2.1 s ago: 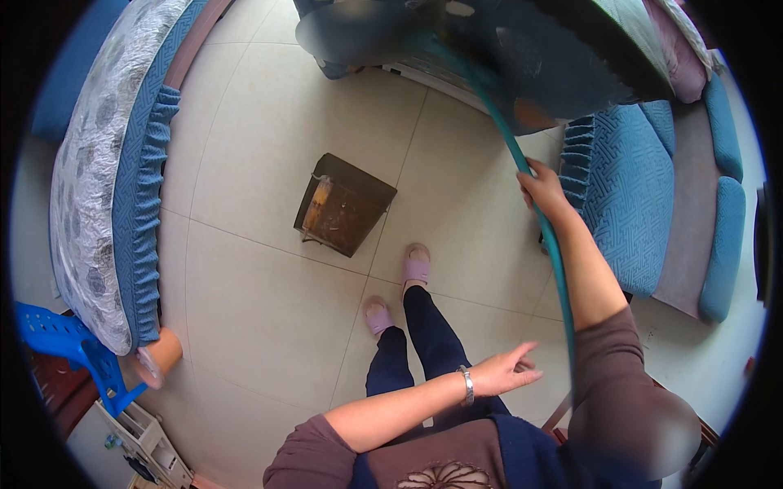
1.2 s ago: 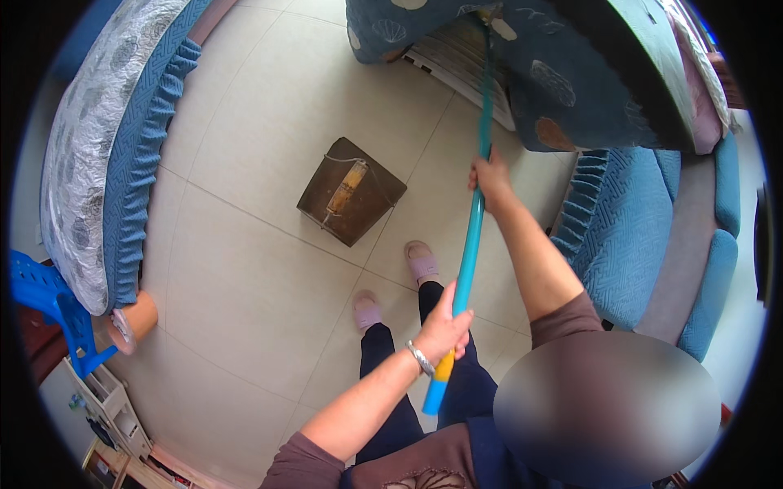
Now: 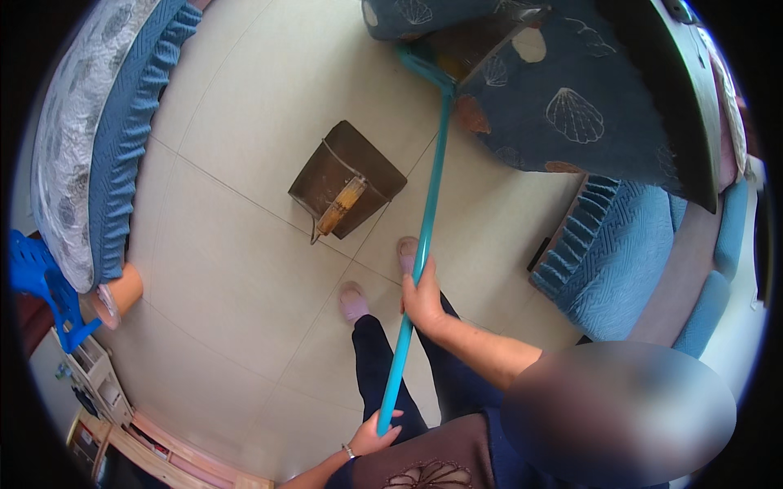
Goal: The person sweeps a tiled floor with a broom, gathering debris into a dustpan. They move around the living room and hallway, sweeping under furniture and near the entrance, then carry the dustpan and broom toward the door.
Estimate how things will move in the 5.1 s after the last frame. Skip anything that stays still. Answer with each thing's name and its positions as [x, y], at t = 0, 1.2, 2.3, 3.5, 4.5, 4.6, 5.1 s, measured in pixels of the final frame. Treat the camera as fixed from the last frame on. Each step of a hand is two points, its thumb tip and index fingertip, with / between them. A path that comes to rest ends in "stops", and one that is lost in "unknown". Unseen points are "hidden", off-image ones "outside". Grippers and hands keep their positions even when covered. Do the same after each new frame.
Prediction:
teal broom: [432, 202] [507, 153] [465, 219] [471, 200] [455, 195] [471, 179] [500, 195]
left hand: [398, 430]/[396, 415] [507, 193]/[500, 190] [405, 413]/[399, 394] [435, 361]/[431, 343] [461, 282]/[462, 264] [443, 329]/[447, 309] [484, 271]/[482, 254]
right hand: [405, 279]/[425, 254] [506, 110]/[517, 97] [420, 313]/[447, 281] [452, 218]/[460, 217] [452, 141]/[469, 122] [454, 189]/[480, 166] [508, 138]/[516, 127]

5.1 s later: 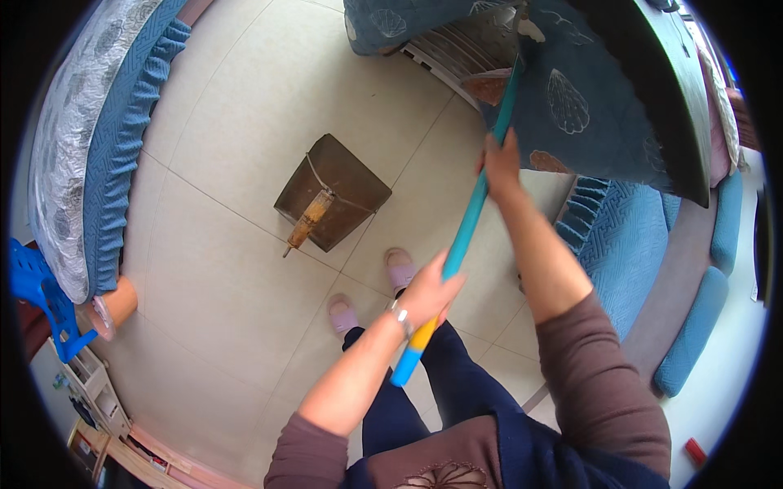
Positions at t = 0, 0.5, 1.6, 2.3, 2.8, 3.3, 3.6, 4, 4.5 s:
teal broom: [477, 202] [466, 200] [349, 254] [416, 191] [439, 250] [505, 245] [515, 254] [466, 267] [440, 206]
brown metal dustpan with wooden handle: [332, 193] [332, 193] [332, 193] [332, 193] [346, 236] [367, 234] stops
left hand: [462, 280]/[461, 263] [463, 260]/[460, 247] [352, 429]/[351, 411] [319, 246]/[285, 217] [367, 287]/[343, 291] [400, 283]/[377, 292] [390, 279]/[373, 286] stops
right hand: [485, 143]/[494, 131] [463, 151]/[474, 143] [329, 287]/[360, 262] [450, 289]/[445, 254] [450, 314]/[459, 289] [503, 293]/[511, 270] [522, 313]/[530, 284] [493, 334]/[498, 301] [490, 279]/[479, 252]

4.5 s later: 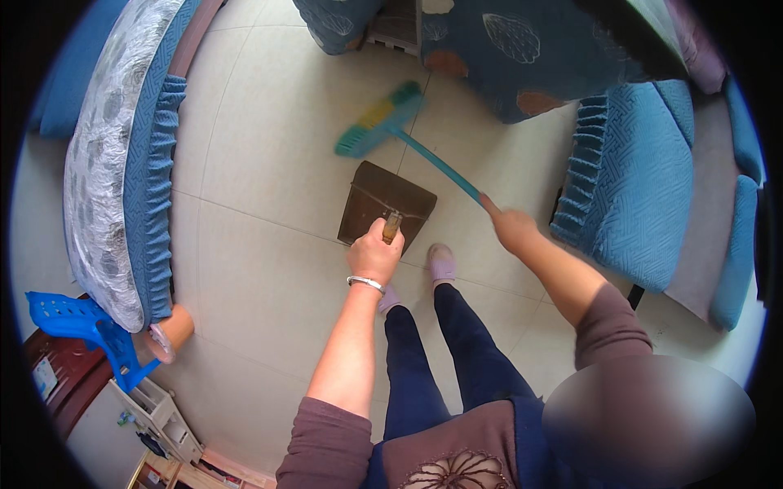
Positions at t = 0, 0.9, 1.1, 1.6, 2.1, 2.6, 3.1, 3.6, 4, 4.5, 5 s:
teal broom: [434, 160] [471, 204] [483, 207] [481, 161] [436, 208] [419, 194] [466, 203] [418, 251] [429, 210] [332, 233] [351, 282]
brown metal dustpan with wooden handle: [387, 208] [387, 210] [390, 208] [378, 220] [365, 234] [362, 235] [360, 236] [363, 241] [361, 243] [352, 281] [351, 280]
left hand: [395, 229]/[385, 235] [394, 226]/[384, 231] [398, 224]/[387, 230] [371, 246]/[360, 256] [352, 252]/[347, 257] [349, 265]/[343, 268] [349, 264]/[343, 268] [349, 271]/[343, 274] [349, 306]/[343, 306] [328, 343]/[327, 341] [330, 339]/[327, 336]
right hand: [500, 219]/[484, 195] [530, 292]/[526, 256] [514, 275]/[513, 242] [506, 212]/[500, 175] [502, 286]/[493, 247] [493, 252]/[476, 216] [525, 258]/[513, 223] [487, 307]/[475, 272] [478, 277]/[471, 238] [389, 266]/[368, 234] [458, 313]/[427, 279]

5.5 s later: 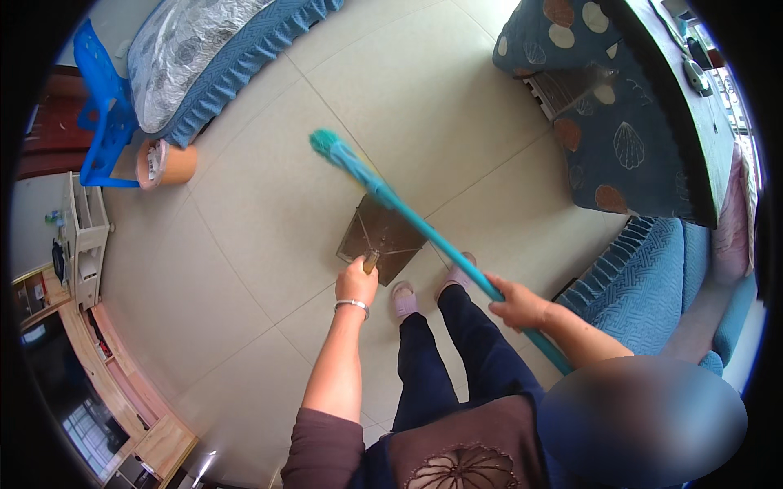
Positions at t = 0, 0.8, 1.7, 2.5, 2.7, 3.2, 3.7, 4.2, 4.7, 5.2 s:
teal broom: [434, 237] [450, 234] [436, 256] [448, 262] [425, 288] [387, 278] [377, 287] [365, 302] [394, 393] [387, 393]
brown metal dustpan with wooden handle: [382, 240] [352, 271] [350, 278] [348, 294] [341, 326] [333, 340] [330, 342] [336, 359] [363, 400] [360, 410]
left hand: [373, 265]/[367, 261] [341, 303]/[336, 297] [341, 300]/[332, 290] [336, 320]/[331, 316] [331, 361]/[327, 361] [328, 364]/[326, 363] [329, 362]/[326, 360] [345, 397]/[343, 395] [366, 430]/[366, 430] [370, 429]/[368, 427]
right hand: [495, 305]/[483, 270] [488, 319]/[488, 286] [485, 323]/[488, 292] [485, 323]/[486, 288] [453, 341]/[449, 311] [416, 317]/[409, 285] [420, 330]/[409, 299] [422, 335]/[403, 303] [439, 404]/[424, 382] [426, 403]/[409, 383]

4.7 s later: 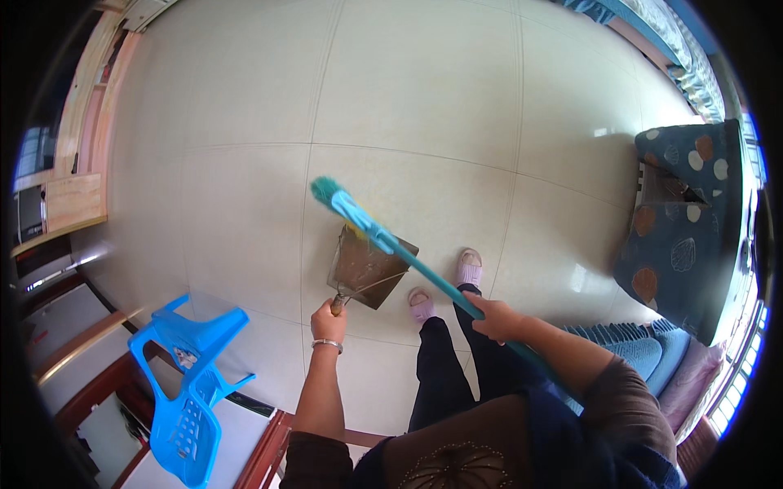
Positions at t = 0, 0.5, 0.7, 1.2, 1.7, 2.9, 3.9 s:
teal broom: [431, 276] [417, 273] [411, 244] [392, 323] [356, 312] [86, 296] [67, 322]
brown metal dustpan with wooden handle: [369, 268] [355, 277] [349, 280] [347, 322] [316, 382] [102, 307] [73, 310]
left hand: [340, 305]/[338, 307] [345, 309]/[341, 306] [342, 335]/[340, 335] [341, 358]/[340, 360] [285, 418]/[293, 426] [86, 310]/[95, 311] [66, 302]/[68, 302]
right hand: [481, 318]/[471, 286] [461, 310]/[451, 278] [470, 298]/[458, 262] [456, 364]/[444, 333] [477, 372]/[469, 347] [90, 285]/[88, 276] [66, 297]/[62, 298]

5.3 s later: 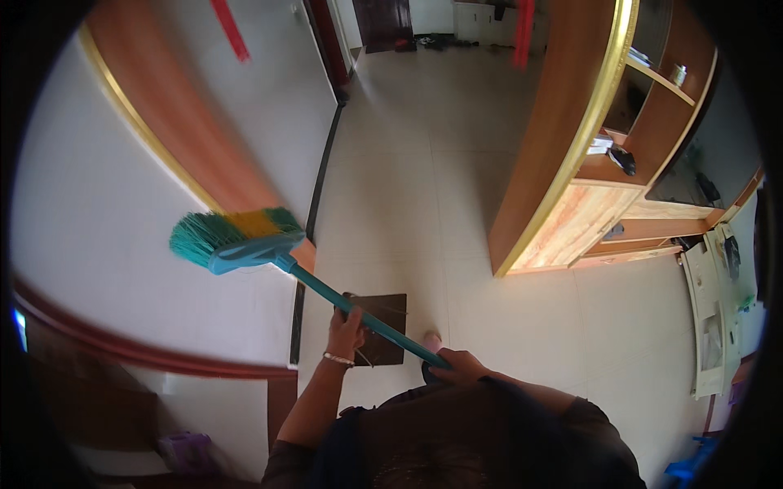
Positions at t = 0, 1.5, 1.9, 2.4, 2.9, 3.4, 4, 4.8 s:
teal broom: [328, 293] [401, 197] [412, 147] [397, 128] [396, 93] [406, 78] [405, 76] [388, 56]
brown metal dustpan with wooden handle: [378, 331] [327, 174] [359, 143] [361, 101] [374, 89] [394, 77] [391, 64] [387, 58]
left hand: [355, 304]/[354, 316] [309, 179]/[303, 183] [328, 143]/[324, 146] [339, 101]/[336, 103] [367, 88]/[362, 93] [382, 77]/[380, 80] [387, 66]/[384, 67] [383, 58]/[381, 61]
right hand: [432, 369]/[441, 362] [421, 238]/[428, 238] [422, 177]/[428, 174] [413, 140]/[415, 138] [405, 103]/[408, 102] [414, 87]/[416, 86] [420, 80]/[421, 81] [407, 57]/[405, 58]

